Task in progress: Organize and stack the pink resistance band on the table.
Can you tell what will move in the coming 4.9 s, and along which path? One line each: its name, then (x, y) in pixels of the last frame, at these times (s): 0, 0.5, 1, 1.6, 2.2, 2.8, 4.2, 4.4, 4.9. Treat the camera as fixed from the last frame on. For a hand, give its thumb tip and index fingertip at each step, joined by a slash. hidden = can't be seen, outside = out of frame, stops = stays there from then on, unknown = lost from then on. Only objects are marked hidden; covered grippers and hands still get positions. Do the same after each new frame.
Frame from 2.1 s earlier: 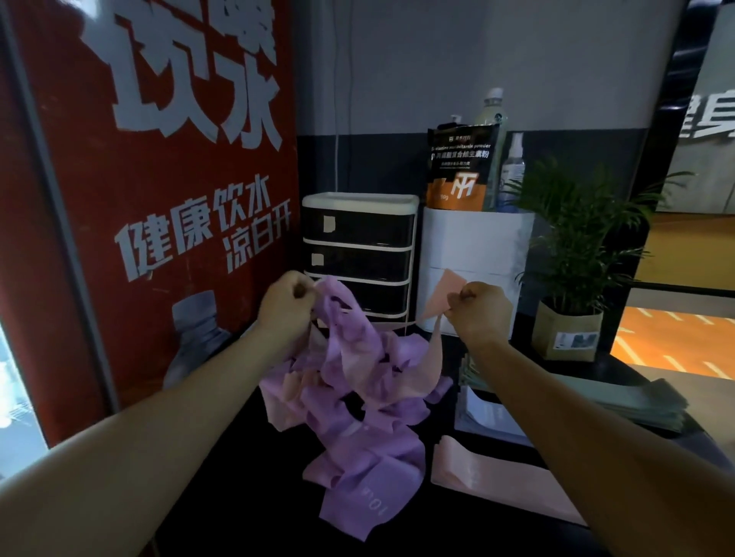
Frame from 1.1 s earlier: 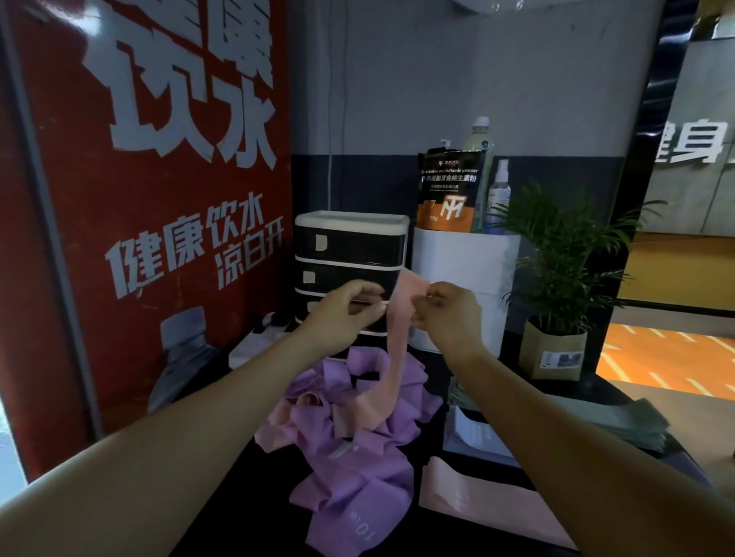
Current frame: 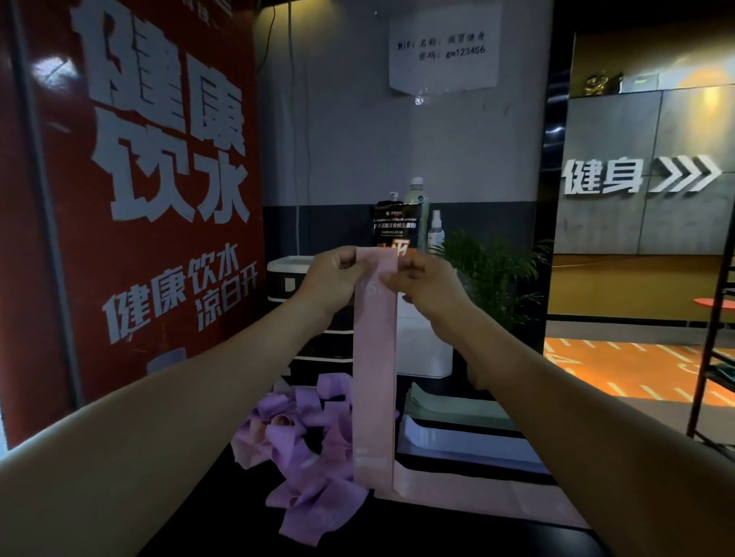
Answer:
pink resistance band: (374, 370) (415, 362) (447, 433) (482, 471) (476, 491) (471, 493) (504, 497) stops
left hand: (371, 257)/(382, 254) (354, 287)/(357, 284) (353, 395)/(354, 375) (379, 439)/(384, 444) (383, 470)/(378, 469) (386, 465)/(380, 468) (337, 428)/(338, 417) (281, 427)/(284, 413) (275, 444)/(273, 438)
right hand: (381, 276)/(384, 269) (453, 416)/(453, 410) (559, 471)/(579, 494) (596, 463)/(606, 477) (591, 484)/(596, 493) (475, 495)/(469, 485) (390, 446)/(388, 430) (341, 424)/(341, 407) (289, 426)/(284, 412)

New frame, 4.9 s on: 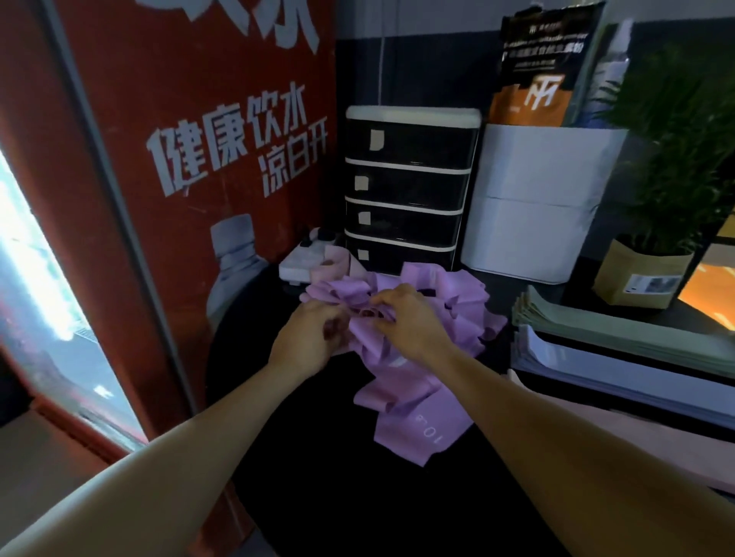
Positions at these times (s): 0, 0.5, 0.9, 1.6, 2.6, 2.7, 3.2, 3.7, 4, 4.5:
pink resistance band: (335, 335) (341, 302) (383, 216) (440, 205) (425, 239) (422, 225) (421, 276) (409, 249) (455, 252) (506, 247)
left hand: (361, 337)/(355, 328) (349, 287)/(351, 282) (389, 112)/(386, 99) (378, 121)/(382, 113) (364, 245)/(371, 230) (345, 212)/(345, 201) (319, 215)/(329, 194) (370, 178)/(382, 162) (436, 142)/(443, 130) (487, 124)/(480, 132)
right hand: (375, 317)/(368, 300) (389, 305)/(387, 295) (381, 215)/(394, 195) (428, 185)/(441, 182) (476, 216)/(486, 219) (485, 226)/(487, 227) (511, 244)/(513, 237) (432, 247)/(434, 229) (437, 157)/(437, 157) (498, 106)/(494, 109)

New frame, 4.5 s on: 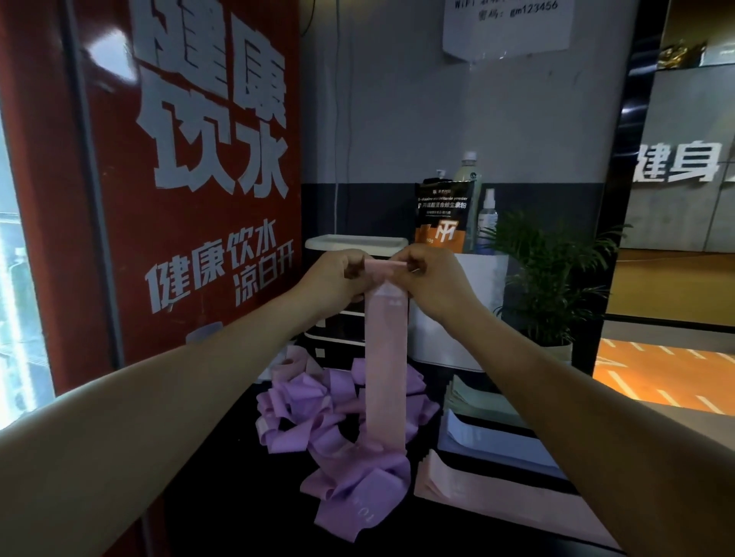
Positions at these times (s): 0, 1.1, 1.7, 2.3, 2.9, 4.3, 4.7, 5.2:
pink resistance band: (386, 356) (526, 436) (544, 478) (536, 504) (522, 502) (443, 489) stops
left hand: (381, 275)/(380, 277) (483, 474)/(477, 460) (433, 440)/(432, 442) (436, 471)/(429, 466) (439, 468)/(428, 465) (354, 404)/(357, 391) (288, 372)/(286, 361) (280, 362)/(290, 360)
right hand: (385, 266)/(384, 267) (657, 409)/(656, 406) (706, 506)/(694, 500) (699, 524)/(694, 503) (524, 515)/(518, 498) (410, 405)/(401, 394) (345, 374)/(342, 363) (337, 375)/(333, 366)

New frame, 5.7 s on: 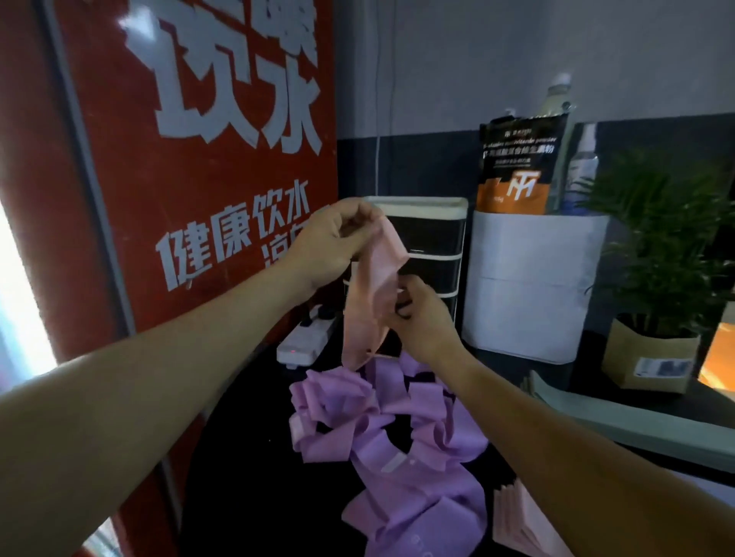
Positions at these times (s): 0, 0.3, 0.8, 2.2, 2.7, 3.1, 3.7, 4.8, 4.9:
pink resistance band: (372, 287) (387, 304) (444, 337) (493, 474) (504, 357) (615, 448) (731, 539) outside outside
left hand: (375, 224)/(386, 223) (338, 203)/(351, 211) (394, 339)/(398, 325) (502, 332)/(504, 316) (448, 229)/(449, 211) (452, 343)/(464, 342) (516, 433)/(531, 440) (514, 492)/(502, 491) (514, 493)/(505, 493)
right hand: (379, 310)/(388, 289) (439, 263)/(430, 264) (540, 266)/(526, 265) (522, 307)/(514, 306) (524, 431)/(519, 418) outside outside outside outside/(722, 515)

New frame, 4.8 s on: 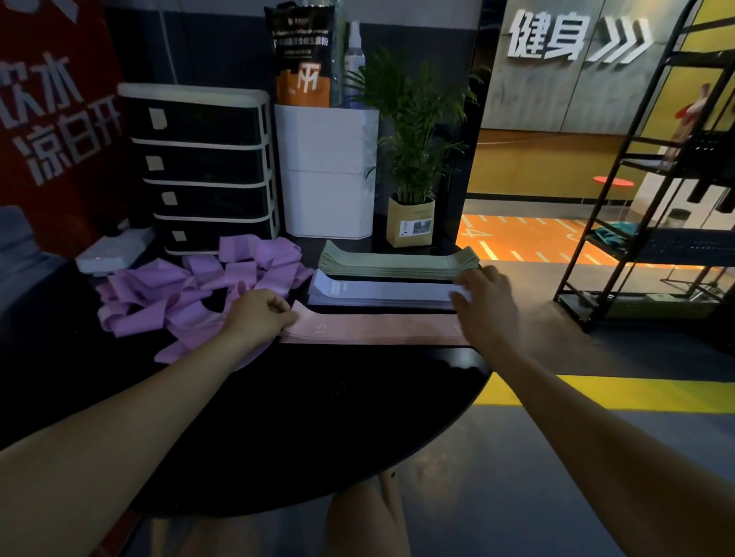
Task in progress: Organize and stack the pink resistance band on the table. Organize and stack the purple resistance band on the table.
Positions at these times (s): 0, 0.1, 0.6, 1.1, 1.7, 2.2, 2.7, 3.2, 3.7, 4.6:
pink resistance band: (379, 328) (374, 329) (370, 327) (396, 326) (380, 325) (358, 325) (332, 349) stops
purple resistance band: (213, 355) (213, 355) (213, 355) (213, 355) (213, 355) (213, 355) (218, 350) (182, 356) (115, 298) (181, 371)
left hand: (295, 311)/(288, 314) (295, 311)/(289, 313) (297, 305)/(293, 292) (358, 346)/(360, 305) (316, 344)/(323, 294) (309, 341)/(312, 298) (213, 347)/(216, 333) (199, 373)/(193, 364) (115, 231)/(113, 240) (191, 234)/(210, 248)
right hand: (455, 290)/(458, 278) (401, 307)/(404, 289) (376, 333)/(375, 314) (404, 348)/(406, 308) (369, 345)/(370, 302) (364, 342)/(367, 310) (267, 345)/(253, 327) (227, 353)/(223, 355) (215, 297)/(214, 306) (240, 235)/(213, 228)

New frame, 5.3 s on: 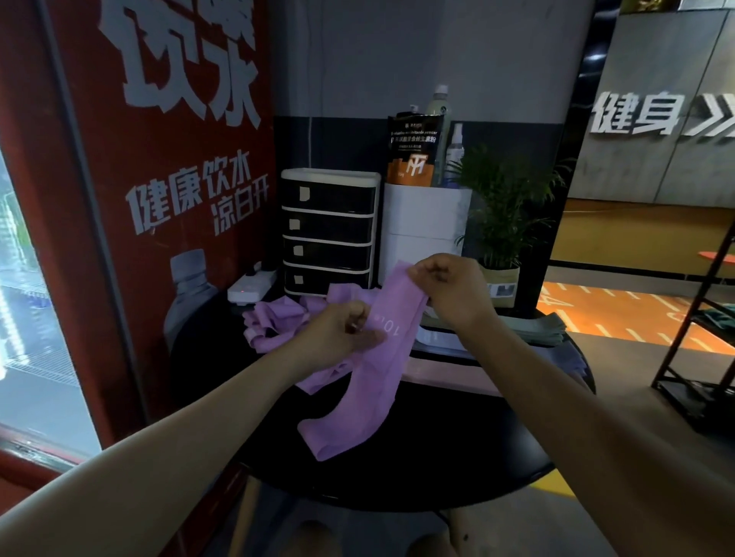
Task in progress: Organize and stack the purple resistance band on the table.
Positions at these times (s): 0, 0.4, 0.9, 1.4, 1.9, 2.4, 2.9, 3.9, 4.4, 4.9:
purple resistance band: (373, 373) (373, 380) (366, 375) (376, 344) (390, 351) (418, 344) (419, 371) (407, 411) (404, 416) (394, 415)
left hand: (387, 332)/(374, 336) (366, 316)/(363, 327) (372, 288)/(377, 300) (399, 250)/(425, 259) (425, 264)/(429, 272) (375, 388)/(372, 374) (329, 369)/(333, 372) (312, 374)/(303, 394) (311, 390)/(298, 390) (334, 403)/(330, 405)
right hand: (411, 268)/(409, 276) (413, 301)/(416, 304) (377, 309)/(383, 309) (400, 243)/(400, 241) (420, 252)/(428, 271) (512, 270)/(506, 289) (525, 343)/(523, 361) (514, 399)/(513, 414) (516, 412)/(515, 414) (468, 415)/(460, 404)

